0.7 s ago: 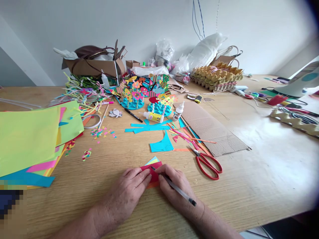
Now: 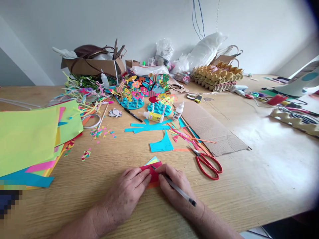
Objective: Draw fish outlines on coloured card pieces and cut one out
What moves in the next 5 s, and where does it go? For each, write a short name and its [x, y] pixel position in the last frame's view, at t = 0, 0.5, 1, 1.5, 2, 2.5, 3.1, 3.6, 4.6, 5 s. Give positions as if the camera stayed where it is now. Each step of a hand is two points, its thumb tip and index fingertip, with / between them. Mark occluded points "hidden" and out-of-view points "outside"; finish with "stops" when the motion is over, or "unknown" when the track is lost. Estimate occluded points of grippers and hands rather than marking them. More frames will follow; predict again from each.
clear ballpoint pen with black ends: [175, 187] [175, 187] [174, 187] [175, 186] [175, 186] [176, 186] [176, 186] [179, 185] [178, 201] [178, 201]
left hand: [142, 184]/[152, 176] [142, 184]/[152, 176] [143, 184]/[152, 176] [142, 185]/[152, 176] [142, 185]/[152, 176] [143, 185]/[152, 176] [143, 184]/[152, 176] [143, 185]/[152, 176] [142, 183]/[148, 183] [142, 183]/[148, 183]
right hand: [162, 176]/[155, 177] [162, 176]/[156, 179] [162, 176]/[156, 178] [162, 175]/[155, 176] [163, 175]/[156, 176] [163, 174]/[156, 176] [163, 175]/[157, 177] [165, 174]/[158, 175] [164, 190]/[157, 193] [164, 191]/[157, 193]

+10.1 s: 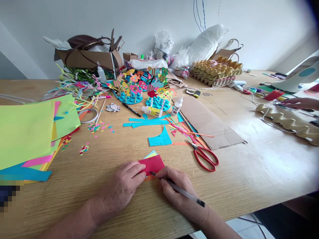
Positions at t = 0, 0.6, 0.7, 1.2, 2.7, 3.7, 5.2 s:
clear ballpoint pen with black ends: [178, 189] [179, 189] [178, 189] [179, 189] [180, 188] [180, 188] [175, 172]
left hand: [140, 175]/[147, 175] [140, 175]/[147, 176] [141, 176]/[147, 175] [141, 175]/[147, 175] [141, 177]/[151, 175] [143, 178]/[150, 175] [137, 175]/[147, 163]
right hand: [165, 181]/[158, 182] [165, 181]/[159, 182] [165, 181]/[158, 182] [165, 181]/[159, 183] [164, 179]/[160, 181] [166, 180]/[161, 182] [162, 169]/[158, 157]

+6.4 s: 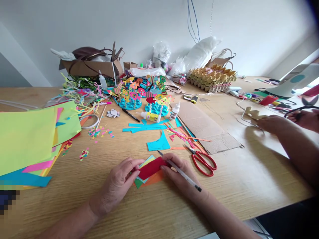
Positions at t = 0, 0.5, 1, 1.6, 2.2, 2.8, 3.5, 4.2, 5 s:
clear ballpoint pen with black ends: [180, 172] [179, 146] [171, 148] [194, 147] [169, 169] [172, 178] [168, 182] [172, 185] [169, 182]
red card piece: [152, 168] [158, 145] [157, 146] [171, 134] [150, 167] stops
left hand: [135, 167]/[144, 162] [137, 174]/[146, 175] [134, 176]/[147, 179] [135, 176]/[146, 179] [133, 178]/[146, 180] [139, 182]/[147, 180] stops
right hand: [162, 165]/[161, 164] [168, 145]/[167, 141] [166, 146]/[166, 139] [181, 138]/[184, 134] [163, 163]/[162, 157] [159, 172]/[155, 173] [155, 175]/[151, 177] [160, 178]/[155, 181] [155, 175]/[151, 177]

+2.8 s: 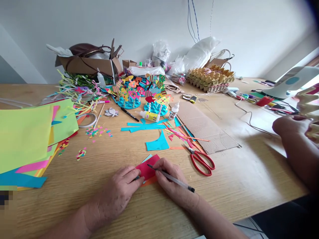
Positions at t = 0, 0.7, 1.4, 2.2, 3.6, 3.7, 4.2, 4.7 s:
clear ballpoint pen with black ends: [171, 178] [167, 182] [171, 185] [168, 182] [167, 182] [169, 183] [173, 184] [167, 181]
right hand: [159, 173]/[155, 173] [155, 175]/[150, 177] [159, 179]/[154, 181] [154, 175]/[150, 177] [154, 175]/[150, 177] [156, 176]/[152, 178] [161, 179]/[157, 182] [154, 175]/[150, 177]

